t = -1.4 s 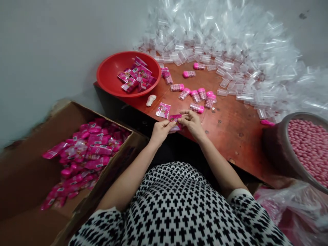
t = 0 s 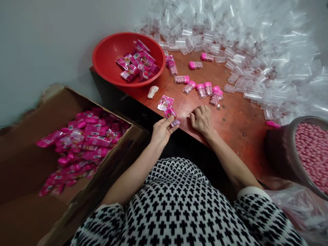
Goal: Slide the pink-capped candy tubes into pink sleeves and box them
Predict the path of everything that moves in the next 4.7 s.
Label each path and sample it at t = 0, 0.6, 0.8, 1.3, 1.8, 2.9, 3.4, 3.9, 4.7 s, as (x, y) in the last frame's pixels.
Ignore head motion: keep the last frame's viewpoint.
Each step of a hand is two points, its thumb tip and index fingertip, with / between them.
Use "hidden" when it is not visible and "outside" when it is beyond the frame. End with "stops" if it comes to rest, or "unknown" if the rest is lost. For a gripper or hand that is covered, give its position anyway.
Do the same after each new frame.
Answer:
pink-capped candy tube: (199, 114) (197, 119) (198, 118) (184, 128) (184, 126) (186, 123) (184, 124) (168, 118) hidden
pink printed sleeve: (172, 117) (170, 118) (170, 117) (177, 117) (180, 114) (185, 109) (179, 109) (164, 113) hidden
left hand: (174, 116)/(173, 118) (169, 113)/(170, 115) (169, 112)/(168, 115) (173, 111)/(174, 115) (179, 111)/(179, 115) (189, 117)/(187, 119) (186, 118)/(184, 122) (169, 122)/(171, 123) (168, 108)/(169, 103)
right hand: (190, 114)/(192, 114) (192, 124)/(200, 117) (197, 122)/(198, 123) (183, 131)/(183, 134) (184, 130)/(184, 131) (185, 127)/(183, 127) (189, 128)/(188, 124) (182, 126)/(185, 127) (183, 121)/(184, 126)

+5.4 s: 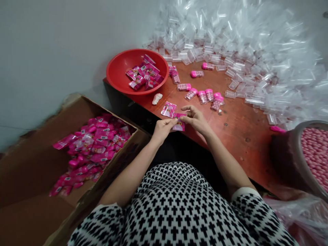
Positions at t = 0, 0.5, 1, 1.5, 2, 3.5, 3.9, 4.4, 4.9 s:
pink-capped candy tube: (191, 94) (191, 90) (183, 120) (182, 124) (183, 124) hidden hidden hidden hidden
pink printed sleeve: (179, 122) (174, 121) (168, 116) (174, 111) (179, 111) hidden hidden hidden hidden
left hand: (178, 119)/(179, 122) (177, 118)/(174, 123) (165, 111)/(167, 113) (177, 111)/(176, 114) (184, 115)/(181, 121) (168, 113)/(164, 106) (169, 109)/(171, 109) (170, 111)/(170, 108) (167, 110)/(165, 104)
right hand: (180, 118)/(182, 111) (186, 91)/(193, 92) (183, 122)/(185, 121) (181, 127)/(182, 125) (183, 125)/(183, 126) (182, 122)/(182, 126) (182, 118)/(183, 122) (178, 120)/(180, 125) (172, 108)/(175, 103)

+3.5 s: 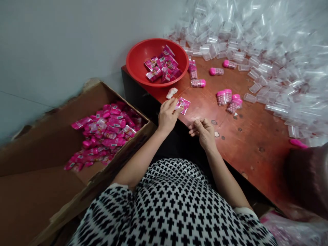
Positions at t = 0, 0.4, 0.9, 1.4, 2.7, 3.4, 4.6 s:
pink-capped candy tube: (221, 98) (221, 98) (221, 98) (221, 98) (196, 123) (197, 121) (129, 110)
pink printed sleeve: hidden hidden (184, 105) (186, 106) (189, 114) (195, 108) (128, 106)
left hand: (182, 109)/(179, 101) (183, 105)/(185, 105) (184, 107)/(184, 104) (183, 106)/(181, 100) (186, 106)/(187, 110) (201, 114)/(196, 117) (130, 113)/(147, 111)
right hand: (196, 120)/(195, 124) (197, 116)/(197, 121) (193, 118)/(193, 123) (187, 105)/(191, 100) (194, 127)/(197, 126) (195, 125)/(198, 125) (194, 121)/(195, 125)

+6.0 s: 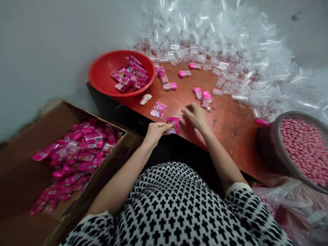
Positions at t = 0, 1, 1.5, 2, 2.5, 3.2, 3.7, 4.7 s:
pink-capped candy tube: (206, 102) (175, 125) (175, 124) (175, 122) (175, 122) (167, 121) hidden hidden
pink printed sleeve: (173, 124) (169, 115) (170, 115) (169, 111) (172, 112) (164, 116) hidden hidden
left hand: (174, 124)/(172, 126) (168, 113)/(168, 116) (170, 111)/(169, 114) (176, 116)/(172, 121) (180, 120)/(178, 123) (173, 124)/(172, 131) (131, 114)/(131, 111) (157, 110)/(159, 110)
right hand: (183, 109)/(185, 108) (175, 128)/(177, 129) (176, 126)/(177, 127) (174, 127)/(177, 127) (175, 126)/(178, 127) (172, 124)/(177, 124) (167, 122)/(169, 127) (166, 122)/(169, 127)

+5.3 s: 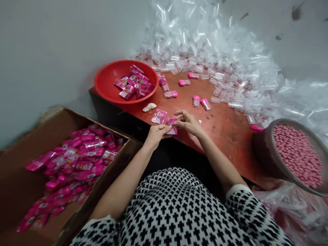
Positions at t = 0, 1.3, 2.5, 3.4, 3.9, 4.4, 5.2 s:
pink-capped candy tube: (206, 104) (177, 131) (178, 129) hidden hidden hidden hidden
pink-capped candy tube: (196, 101) (196, 101) (196, 101) (196, 101) (196, 101) (197, 99) (175, 128)
pink printed sleeve: hidden hidden hidden (160, 115) (171, 121) (171, 127) (169, 121)
left hand: (174, 126)/(172, 129) (175, 120)/(173, 125) (181, 129)/(179, 135) (160, 117)/(160, 115) (170, 124)/(167, 117) (173, 126)/(170, 128) (168, 118)/(167, 120)
right hand: (174, 122)/(175, 116) (179, 133)/(177, 135) (181, 131)/(183, 130) (175, 130)/(177, 135) (173, 117)/(177, 112) (192, 99)/(197, 99) (175, 131)/(178, 131)

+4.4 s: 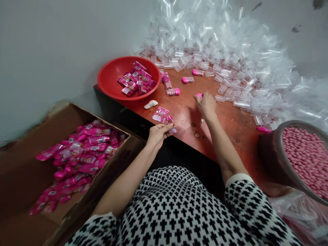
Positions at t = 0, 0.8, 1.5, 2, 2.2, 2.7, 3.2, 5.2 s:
pink-capped candy tube: (199, 97) (174, 127) (175, 128) (171, 127) (172, 125) hidden hidden hidden
pink printed sleeve: (171, 125) (169, 119) (172, 114) (167, 113) (171, 121) hidden hidden hidden
left hand: (173, 124)/(170, 127) (168, 116)/(167, 118) (177, 120)/(175, 124) (173, 120)/(173, 122) (177, 127)/(175, 134) (155, 118)/(151, 112) (158, 114)/(162, 113) (159, 116)/(158, 120)
right hand: (195, 97)/(200, 97) (174, 130)/(178, 130) (176, 129)/(178, 131) (177, 130)/(178, 126) (176, 127)/(179, 126) (173, 128)/(174, 131) (169, 129)/(172, 132) unknown

